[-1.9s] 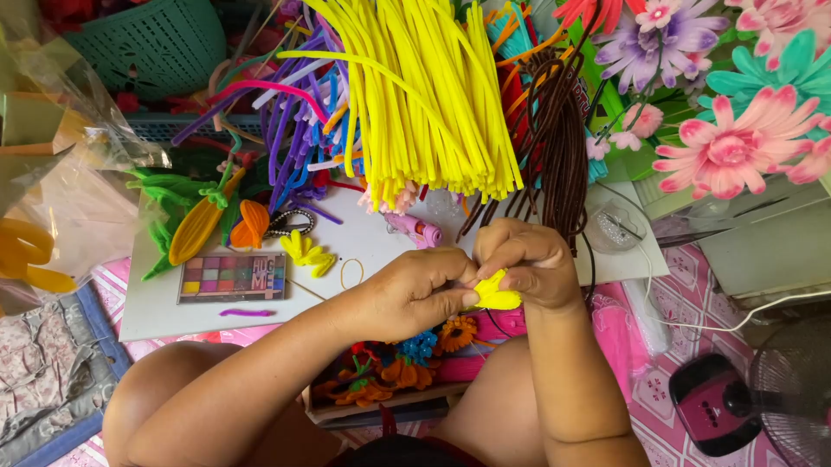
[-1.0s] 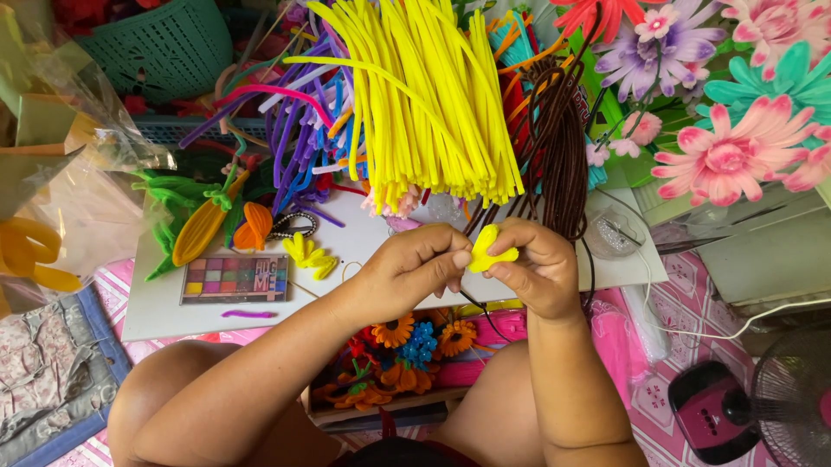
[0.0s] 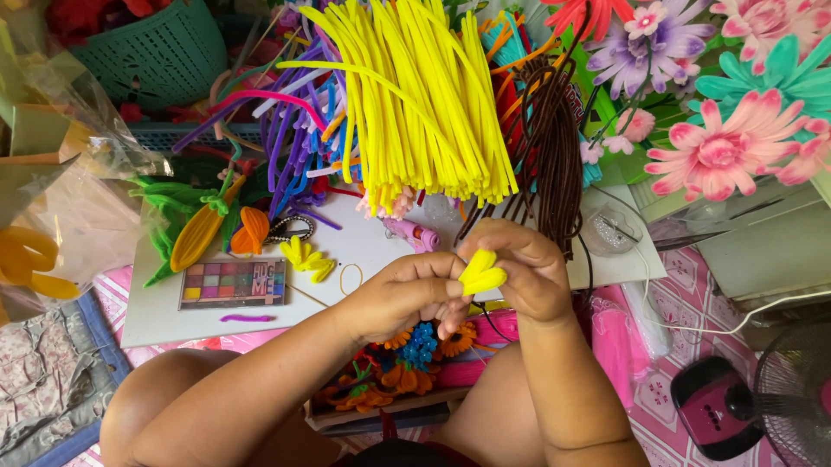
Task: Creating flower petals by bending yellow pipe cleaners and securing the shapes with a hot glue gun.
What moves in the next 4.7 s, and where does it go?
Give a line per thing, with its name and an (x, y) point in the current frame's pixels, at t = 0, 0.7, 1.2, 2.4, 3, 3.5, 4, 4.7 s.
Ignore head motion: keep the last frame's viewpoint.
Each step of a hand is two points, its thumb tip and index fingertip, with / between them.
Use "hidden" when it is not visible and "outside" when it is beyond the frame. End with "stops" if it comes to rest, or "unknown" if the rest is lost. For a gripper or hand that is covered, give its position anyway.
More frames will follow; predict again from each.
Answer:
yellow two-lobed pipe cleaner petal: (480, 274) (461, 245) (465, 272) (330, 256) stops
curved yellow pipe cleaner: (395, 91) (395, 91) (395, 91) (395, 91) (395, 91) (394, 72) outside hidden
left hand: (458, 283)/(468, 296) (448, 258)/(447, 267) (441, 281)/(439, 290) (312, 254)/(311, 255) (320, 208)/(316, 198) (369, 180)/(368, 163) (351, 179)/(354, 167) (350, 181)/(351, 173)
right hand: (502, 265)/(485, 244) (490, 235)/(479, 231) (482, 260)/(465, 250) (444, 282)/(451, 279) (493, 229)/(489, 229) (468, 146)/(475, 137) (525, 85)/(526, 91) (466, 127)/(474, 130)

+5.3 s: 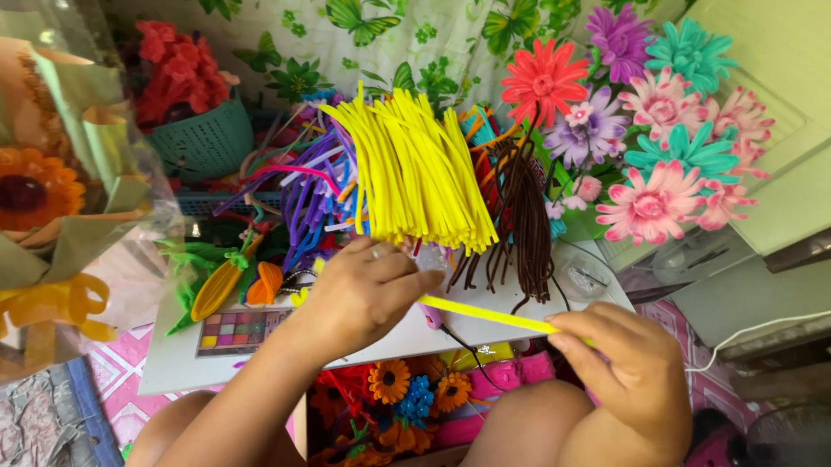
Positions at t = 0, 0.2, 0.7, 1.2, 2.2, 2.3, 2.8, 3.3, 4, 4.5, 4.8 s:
yellow pipe cleaner: (488, 315) (471, 284) (422, 221) (452, 152) (389, 181) (376, 174) (375, 173) (370, 212) (405, 257) stops
left hand: (419, 287)/(438, 273) (394, 298)/(405, 279) (283, 227)/(308, 209) (421, 246)/(417, 241) (432, 270)/(431, 264) (429, 266)/(428, 260) (434, 271)/(434, 264) (433, 280)/(436, 261) (363, 239)/(365, 223) (355, 228)/(356, 219) (353, 236)/(353, 227)
right hand: (556, 346)/(554, 325) (566, 295)/(555, 274) (537, 240)/(540, 228) (483, 246)/(480, 241) (440, 279)/(438, 275) (443, 280)/(439, 271) (444, 279)/(443, 277) (456, 290)/(456, 299) (462, 297)/(462, 305) (464, 299)/(464, 307) (472, 298)/(471, 304)

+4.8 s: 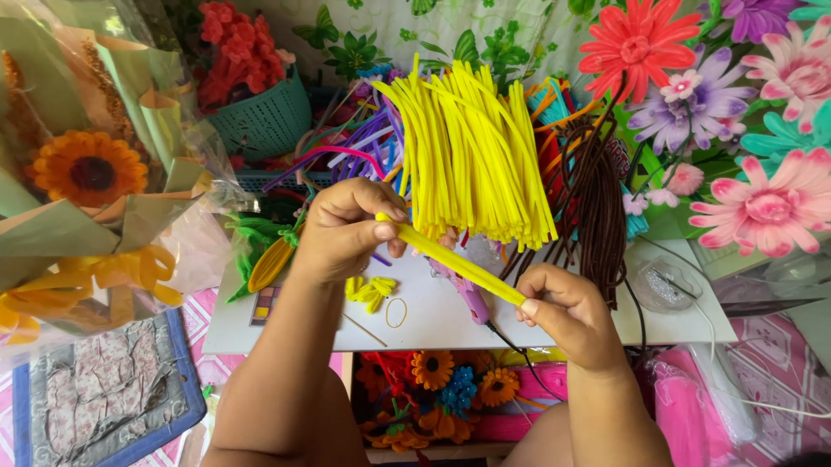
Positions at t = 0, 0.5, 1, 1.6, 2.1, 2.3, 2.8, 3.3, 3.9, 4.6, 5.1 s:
yellow pipe cleaner: (452, 261) (500, 310) (488, 288) (485, 283) (486, 286) (487, 284) (484, 284) (455, 267) (481, 319) (498, 318) (445, 348)
pink hot glue gun: (465, 288) (465, 288) (520, 296) (596, 308) (589, 318) (587, 313) (586, 301) (478, 301) (462, 260) stops
left hand: (389, 230)/(391, 219) (488, 312)/(479, 323) (483, 295)/(461, 326) (473, 301)/(481, 322) (475, 303)/(484, 326) (474, 301)/(483, 324) (471, 301)/(478, 324) (447, 279)/(447, 302) (471, 331)/(471, 355) (484, 325)/(486, 321) (494, 325)/(496, 324)
right hand: (526, 309)/(525, 316) (523, 326)/(523, 319) (460, 308)/(467, 298) (588, 326)/(566, 288) (593, 340)/(560, 327) (590, 333)/(558, 319) (592, 320)/(568, 290) (470, 323)/(479, 302) (494, 314)/(482, 288) (499, 319)/(495, 309) (510, 315)/(504, 308)

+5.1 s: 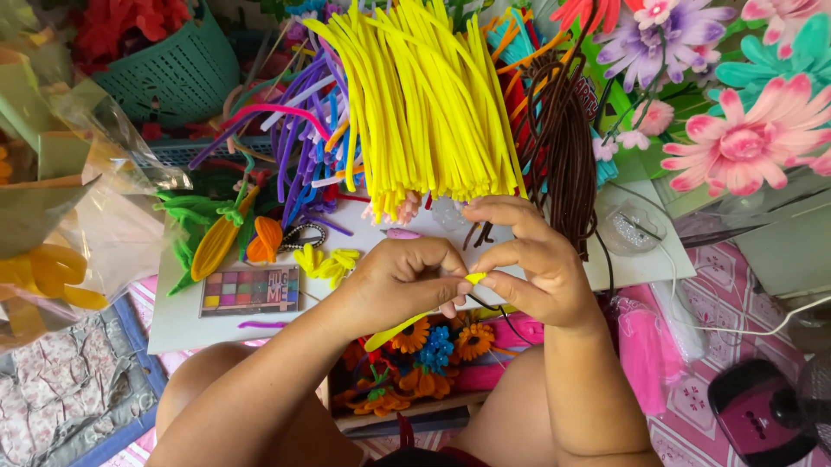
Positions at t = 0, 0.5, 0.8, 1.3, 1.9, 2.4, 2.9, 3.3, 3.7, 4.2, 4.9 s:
yellow pipe cleaner: (413, 319) (367, 273) (398, 277) (411, 286) (415, 292) (407, 282) (382, 232) (389, 231) (410, 239) (438, 264) (468, 294)
pink hot glue gun: (403, 235) (428, 250) (437, 256) (550, 333) (545, 358) (537, 313) (429, 246) (418, 265) stops
left hand: (465, 288)/(467, 286) (395, 233)/(393, 233) (415, 243)/(413, 242) (429, 242)/(421, 245) (436, 251)/(428, 255) (419, 242)/(413, 244) (365, 167)/(365, 172) (375, 167)/(377, 172) (394, 175)/(394, 180) (437, 221)/(431, 226) (464, 272)/(470, 274)
right hand: (481, 279)/(473, 271) (454, 284)/(456, 257) (425, 270)/(433, 257) (514, 308)/(526, 275) (513, 309)/(527, 280) (512, 289)/(518, 268) (435, 265)/(447, 245) (461, 303)/(466, 304) (415, 325)/(412, 323) (459, 290)/(453, 277) (473, 287)/(479, 283)

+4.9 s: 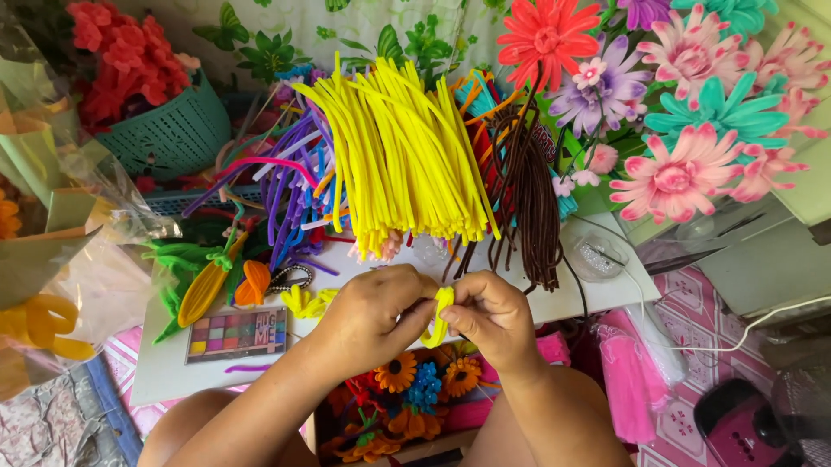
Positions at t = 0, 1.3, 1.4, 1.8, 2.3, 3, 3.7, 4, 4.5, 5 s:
yellow pipe cleaner: (440, 318) (436, 351) (435, 354) (422, 354) (438, 318) (425, 276) (434, 272) (436, 274) (439, 275) (436, 261)
left hand: (433, 296)/(439, 298) (424, 355)/(418, 354) (424, 359)/(421, 355) (435, 345)/(440, 338) (429, 324)/(427, 319) (398, 302)/(406, 269) (437, 281)/(435, 278) (426, 275)/(425, 275) (416, 270)/(414, 263) (449, 285)/(448, 277)
right hand: (445, 314)/(451, 310) (444, 355)/(437, 341) (440, 358)/(434, 348) (442, 332)/(439, 329) (447, 322)/(443, 315) (461, 288)/(458, 295) (463, 304)/(460, 298) (463, 302)/(462, 298) (466, 303)/(465, 300) (464, 289)/(464, 290)

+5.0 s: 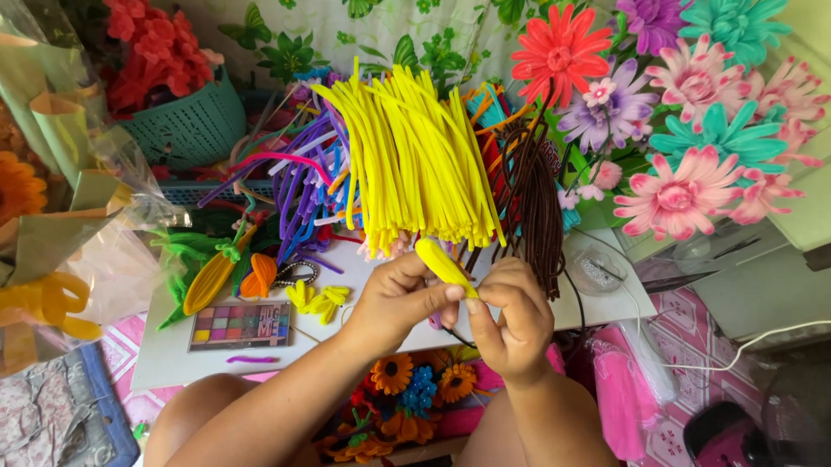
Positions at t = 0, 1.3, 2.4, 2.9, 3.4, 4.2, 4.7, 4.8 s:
yellow pipe cleaner: (444, 267) (390, 243) (398, 243) (393, 239) (381, 224) (453, 296) (453, 284) (451, 281)
pink hot glue gun: hidden (434, 292) (511, 328) (507, 328) (431, 280) (436, 313) stops
left hand: (456, 291)/(455, 283) (397, 275)/(403, 254) (402, 271)/(406, 269) (396, 267)/(399, 264) (389, 248)/(387, 245) (435, 319)/(436, 313) (431, 308)/(431, 306) (426, 304)/(427, 301)
right hand: (471, 295)/(470, 296) (415, 321)/(436, 298) (499, 354)/(487, 327) (494, 354)/(485, 330) (432, 300)/(436, 280) (466, 282)/(461, 280) (478, 273)/(468, 267) (484, 273)/(480, 266)

